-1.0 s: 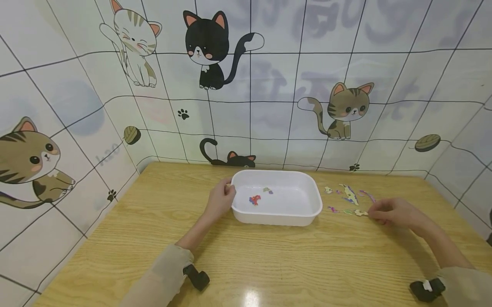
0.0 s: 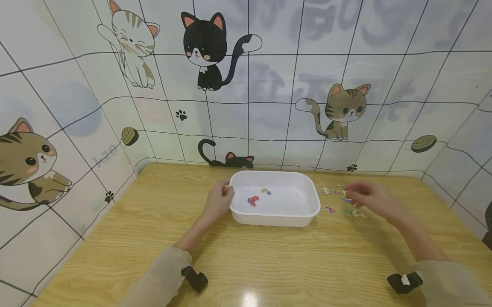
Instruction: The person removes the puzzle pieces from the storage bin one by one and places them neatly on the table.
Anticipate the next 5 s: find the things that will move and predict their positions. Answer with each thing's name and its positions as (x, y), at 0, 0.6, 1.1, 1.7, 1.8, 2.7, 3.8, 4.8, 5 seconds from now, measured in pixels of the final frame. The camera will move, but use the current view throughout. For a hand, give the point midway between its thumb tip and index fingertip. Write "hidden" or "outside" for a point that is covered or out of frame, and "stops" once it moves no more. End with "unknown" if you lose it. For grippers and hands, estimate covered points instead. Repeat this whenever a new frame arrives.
green and purple puzzle piece: (266, 191) (266, 191) (266, 191) (266, 191) (266, 191) (265, 191) (262, 187) (282, 181) (290, 181)
right hand: (349, 191) (320, 184) (296, 185) (278, 187) (277, 186) (271, 192) (268, 188) (289, 183) (298, 183)

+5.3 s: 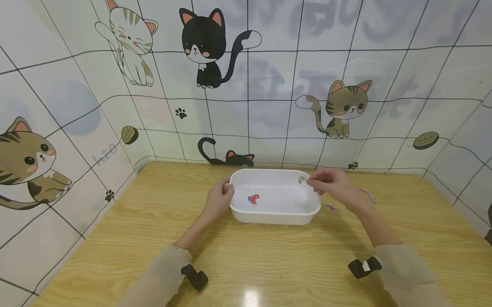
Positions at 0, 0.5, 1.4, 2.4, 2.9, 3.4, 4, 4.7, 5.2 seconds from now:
green and purple puzzle piece: (303, 180) (338, 180) (375, 202) (374, 215) stops
right hand: (312, 182) (346, 183) (382, 202) (386, 209) (370, 196) (344, 188) (312, 180) (277, 186) (267, 191)

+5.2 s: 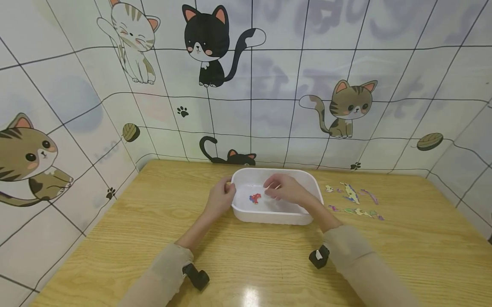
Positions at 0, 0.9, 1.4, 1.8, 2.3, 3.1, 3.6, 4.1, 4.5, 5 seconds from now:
red and blue puzzle piece: (255, 198) (256, 199) (256, 200) (256, 200) (255, 199) (268, 183) (290, 180) (321, 180) (348, 184) (380, 194)
right hand: (269, 190) (261, 198) (261, 200) (262, 199) (262, 198) (275, 187) (298, 183) (331, 182) (361, 186) (393, 197)

